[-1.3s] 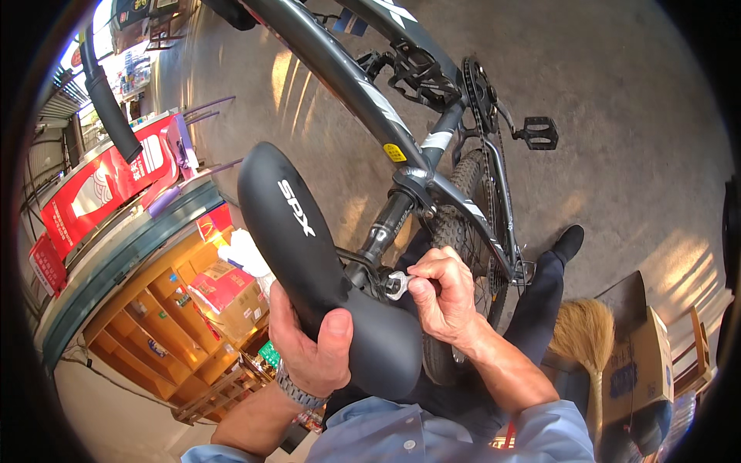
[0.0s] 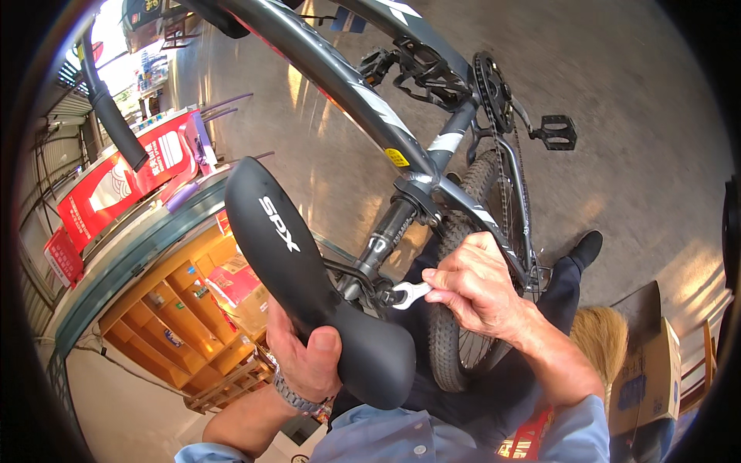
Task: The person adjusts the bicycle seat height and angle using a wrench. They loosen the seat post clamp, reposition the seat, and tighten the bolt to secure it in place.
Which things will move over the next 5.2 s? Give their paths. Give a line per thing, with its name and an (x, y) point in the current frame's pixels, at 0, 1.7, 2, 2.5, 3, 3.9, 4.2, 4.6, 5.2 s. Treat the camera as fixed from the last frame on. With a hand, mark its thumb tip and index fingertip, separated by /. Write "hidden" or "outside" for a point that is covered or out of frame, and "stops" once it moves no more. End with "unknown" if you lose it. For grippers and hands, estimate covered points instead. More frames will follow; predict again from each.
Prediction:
silver open-end wrench: (424, 288) (399, 270) (398, 273) (404, 280) (412, 280) (410, 282) (417, 277) (456, 330) (490, 264)
dark gray bicycle with black saddle: (412, 171) (408, 164) (407, 165) (407, 171) (404, 180) (402, 196) (396, 190) (396, 182) (404, 178)
left hand: (323, 333)/(317, 273) (342, 349)/(312, 276) (336, 337)/(310, 276) (326, 325)/(306, 267) (333, 313)/(313, 270) (334, 300)/(320, 272) (344, 303)/(323, 264) (341, 294)/(341, 267) (316, 300)/(325, 269)
right hand: (425, 299)/(428, 282) (405, 256)/(402, 256) (403, 246)/(413, 257) (406, 263)/(406, 259) (408, 269)/(409, 261) (406, 289)/(414, 283) (418, 282)/(415, 269) (395, 333)/(440, 316) (486, 268)/(479, 255)

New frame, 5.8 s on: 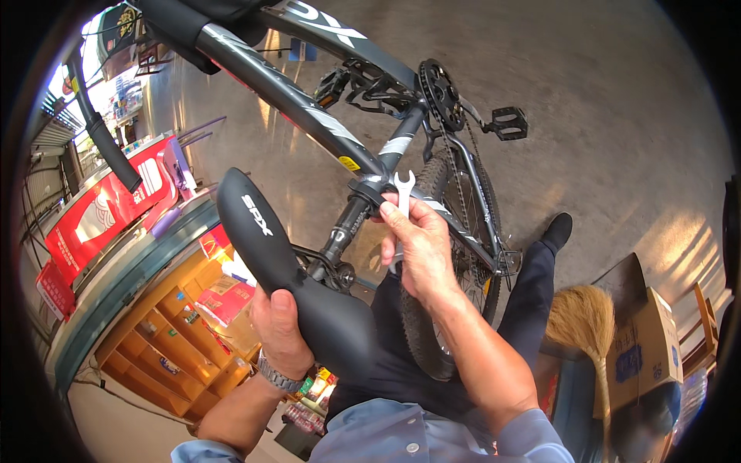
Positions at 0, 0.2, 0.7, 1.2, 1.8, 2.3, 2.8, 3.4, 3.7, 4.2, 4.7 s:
silver open-end wrench: (403, 208) (408, 207) (375, 161) (427, 329) (431, 384) (424, 360) (416, 337) (397, 368) (354, 226) (386, 215) (401, 195)
dark gray bicycle with black saddle: (366, 171) (361, 172) (320, 161) (291, 177) (383, 163) (372, 161) (357, 135) (377, 119) (343, 161) (380, 144) (390, 159)
left hand: (272, 289)/(301, 267) (286, 292)/(295, 263) (305, 299)/(303, 268) (305, 293)/(305, 263) (386, 229)/(402, 208) (404, 196)/(421, 186) (398, 202)/(412, 212) (399, 171)/(419, 167) (369, 184)/(386, 180) (379, 125)/(406, 142) (381, 152)/(428, 157)
right hand: (386, 206)/(382, 200) (391, 205)/(387, 202) (349, 180)/(382, 173) (417, 338)/(413, 328) (412, 372)/(443, 326) (395, 351)/(429, 309) (403, 336)/(409, 319) (390, 363)/(391, 341) (349, 230)/(345, 213) (376, 219)/(377, 201) (388, 196)/(402, 193)

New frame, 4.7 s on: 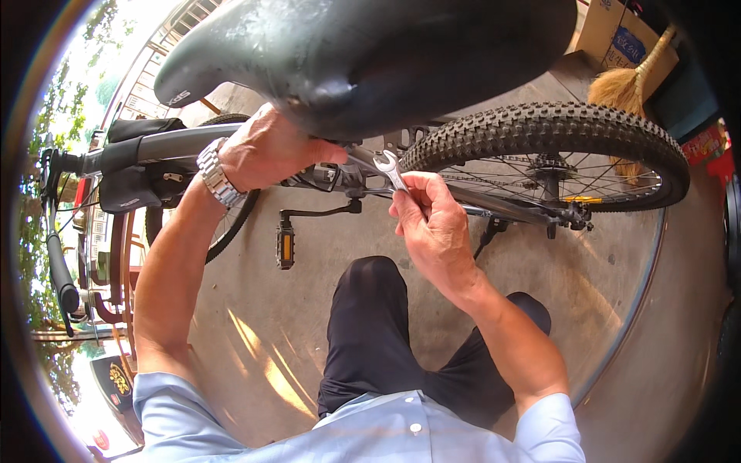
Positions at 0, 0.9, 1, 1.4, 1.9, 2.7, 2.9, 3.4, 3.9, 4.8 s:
silver open-end wrench: (397, 179) (406, 152) (406, 149) (407, 143) (406, 144) (407, 139) (405, 137) (388, 130) (406, 122) (558, 52)
left hand: (326, 155)/(344, 101) (349, 151)/(332, 112) (349, 150)/(331, 114) (353, 149)/(335, 108) (355, 147)/(339, 112) (353, 147)/(340, 112) (354, 148)/(341, 111) (353, 146)/(339, 109) (352, 147)/(331, 116) (334, 166)/(325, 116)
right hand: (395, 199)/(397, 179) (413, 166)/(410, 148) (415, 164)/(412, 145) (418, 158)/(412, 141) (415, 164)/(405, 147) (420, 159)/(411, 144) (431, 150)/(412, 139) (435, 129)/(401, 125) (430, 153)/(417, 133) (558, 69)/(574, 66)

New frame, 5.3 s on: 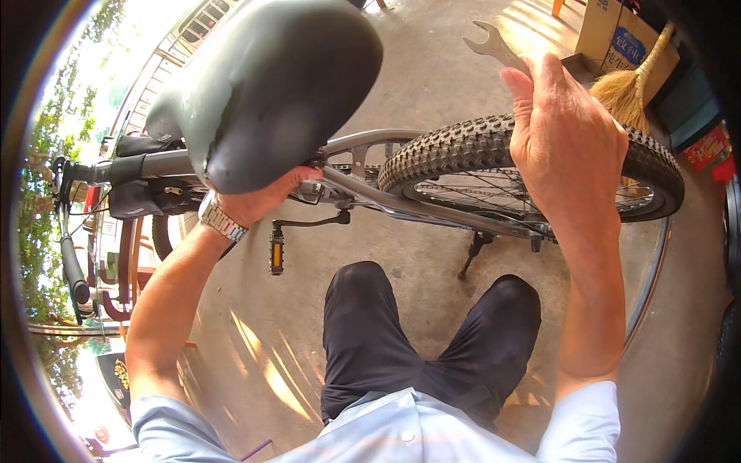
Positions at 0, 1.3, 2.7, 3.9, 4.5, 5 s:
silver open-end wrench: (511, 59) hidden (530, 76) (495, 141) (491, 32) outside
dark gray bicycle with black saddle: (313, 171) (289, 162) (271, 166) (253, 158) (266, 123) (260, 111)
left hand: (320, 179)/(302, 144) (286, 147)/(283, 151) (309, 142)/(312, 124) (282, 135)/(288, 169) (239, 128)/(246, 159) (201, 100)/(206, 135)
right hand: (511, 77)/(532, 72) (528, 74)/(550, 67) (524, 87)/(544, 89) (409, 155)/(482, 163) (370, 62)/(501, 71) outside

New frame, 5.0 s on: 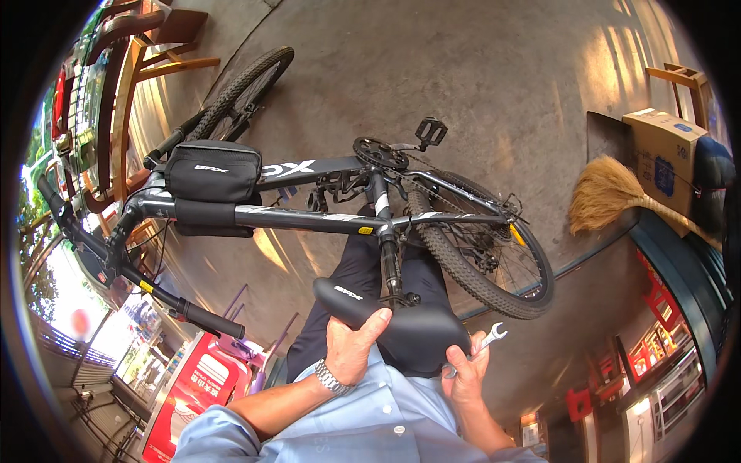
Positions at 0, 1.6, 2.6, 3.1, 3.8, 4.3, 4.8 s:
silver open-end wrench: (483, 344) (490, 216) (387, 179) (366, 190) (407, 151) (412, 310) (416, 293)
dark gray bicycle with black saddle: (373, 225) (352, 236) (367, 224) (367, 222) (345, 235) (341, 243) (327, 257)
left hand: (387, 314)/(378, 307) (399, 327)/(388, 310) (403, 332)/(396, 327) (403, 331)/(397, 325) (386, 324)/(385, 304) (253, 308)/(268, 313) (219, 281)/(229, 291)
right hand: (450, 347)/(476, 346) (480, 220)/(471, 229) (376, 185)/(380, 207) (361, 198)/(378, 212) (397, 176)/(400, 184) (415, 310)/(416, 308) (421, 295)/(426, 294)

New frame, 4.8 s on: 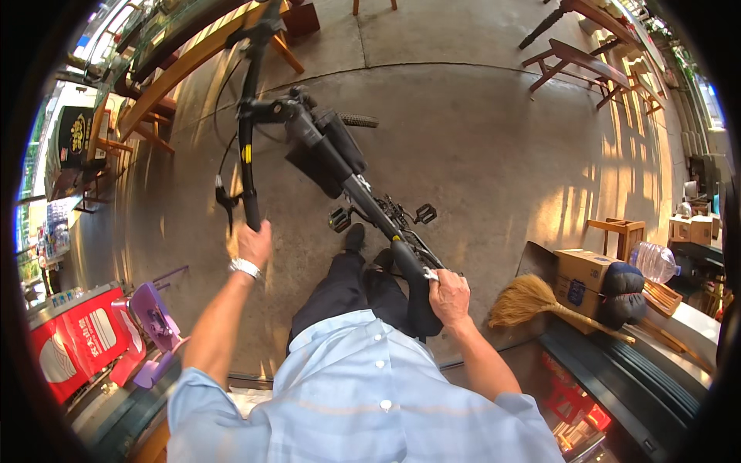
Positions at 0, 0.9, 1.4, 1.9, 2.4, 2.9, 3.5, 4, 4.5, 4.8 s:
silver open-end wrench: (433, 275) (417, 229) (491, 306) (435, 302) (425, 308) (423, 310) (429, 309) (426, 311) (427, 311) (432, 306)
dark gray bicycle with black saddle: (394, 235) (385, 241) (403, 237) (402, 241) (423, 233) stops
left hand: (272, 218)/(268, 232) (260, 207)/(254, 211) (272, 219)/(257, 222) (381, 257)/(371, 242) (392, 247)/(396, 256) (392, 250)/(394, 259) (392, 253)/(394, 261) (392, 252)/(396, 261) stops
right hand: (437, 276)/(438, 278) (410, 224)/(412, 239) (487, 309)/(489, 309) (438, 308)/(436, 300) (428, 311)/(427, 311) (432, 313)/(428, 317) (434, 312)/(437, 318) (431, 311)/(432, 317) (431, 309)/(439, 324) (440, 305)/(439, 316)

